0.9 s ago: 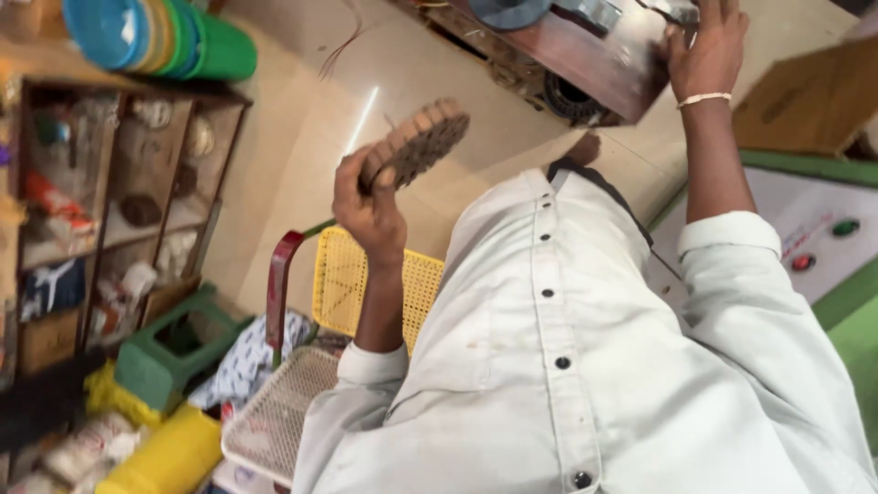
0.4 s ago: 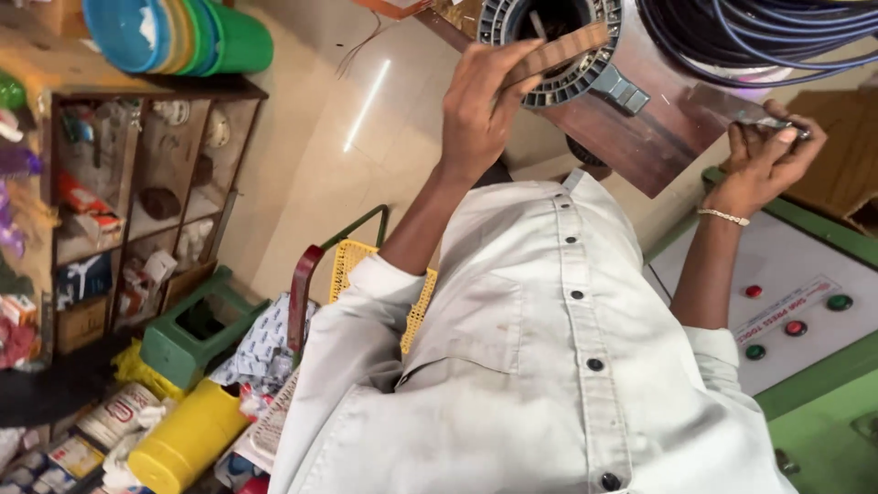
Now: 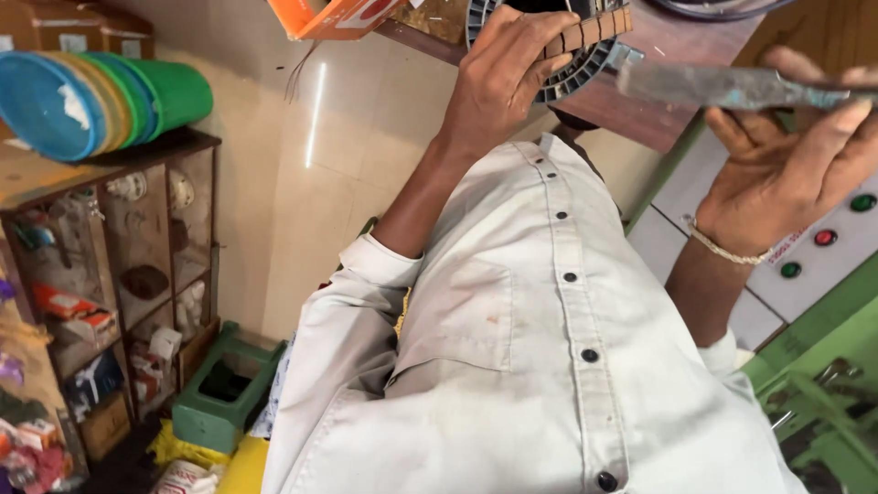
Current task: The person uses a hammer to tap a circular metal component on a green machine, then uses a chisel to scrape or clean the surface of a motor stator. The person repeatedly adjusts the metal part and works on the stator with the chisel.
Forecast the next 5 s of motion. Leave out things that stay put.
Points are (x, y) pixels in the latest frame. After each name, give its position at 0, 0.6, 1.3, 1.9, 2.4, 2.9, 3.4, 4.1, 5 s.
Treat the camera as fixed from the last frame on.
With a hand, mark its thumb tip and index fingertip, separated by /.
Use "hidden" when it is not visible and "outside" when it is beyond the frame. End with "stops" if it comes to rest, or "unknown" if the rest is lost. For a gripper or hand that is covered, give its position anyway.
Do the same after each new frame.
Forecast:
round slotted metal stator core: (579, 34) (601, 48) (600, 51) (588, 52) (568, 69) (561, 56) (559, 54) (551, 50) (552, 47)
flat steel chisel blade with bluish handle: (748, 88) (718, 64) (716, 60) (699, 45) (638, 37) (644, 41) (623, 24) (586, 109) (595, 31)
left hand: (567, 61)/(569, 18) (590, 79)/(607, 31) (592, 81)/(604, 37) (588, 79)/(597, 34) (581, 83)/(566, 25) (579, 63)/(574, 29) (564, 65)/(550, 41) (558, 65)/(547, 26) (559, 80)/(554, 41)
right hand: (856, 120)/(845, 88) (828, 86)/(820, 49) (815, 77)/(816, 44) (791, 70)/(785, 37) (795, 27)/(782, 11) (750, 54)/(757, 5) (839, 7)/outside (607, 116)/(601, 70) (645, 17)/outside

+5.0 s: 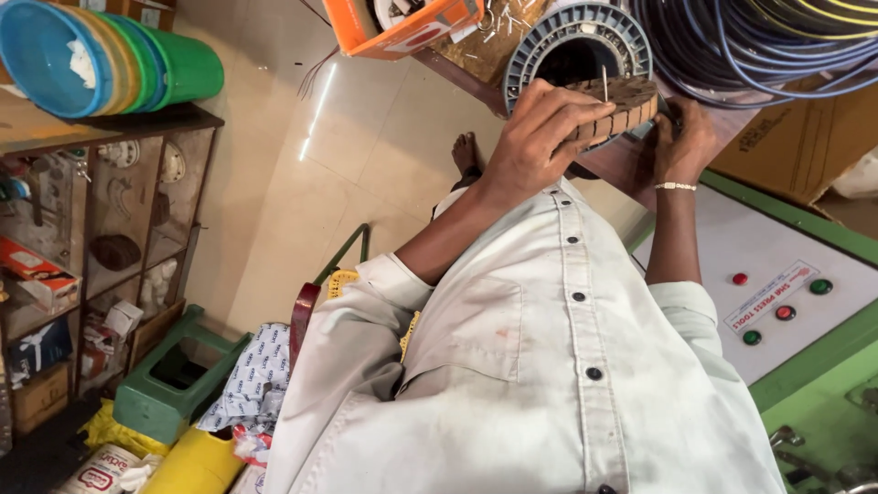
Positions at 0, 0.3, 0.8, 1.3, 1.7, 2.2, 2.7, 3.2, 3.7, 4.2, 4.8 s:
round slotted metal stator core: (604, 110) (611, 107) (608, 110) (616, 100) (616, 100) (629, 116) (625, 164) (656, 197) (622, 194) (619, 214) (664, 168)
flat steel chisel blade with bluish handle: (664, 113) (668, 107) (694, 154) (787, 148) (731, 138) (611, 241) stops
left hand: (595, 139)/(609, 105) (603, 135)/(614, 97) (610, 129)/(613, 95) (614, 119)/(616, 85) (611, 118)/(617, 81) (616, 138)/(631, 102) (612, 173)/(630, 149) (643, 205)/(667, 179) (607, 206)/(624, 178) (607, 225)/(619, 200) (652, 177)/(653, 152)
right hand: (660, 118)/(672, 103) (667, 120)/(681, 108) (707, 153)/(716, 130) (774, 185)/(804, 138) (719, 133)/(729, 124) (719, 39)/(714, 47) outside outside (691, 26)/(693, 23) unknown

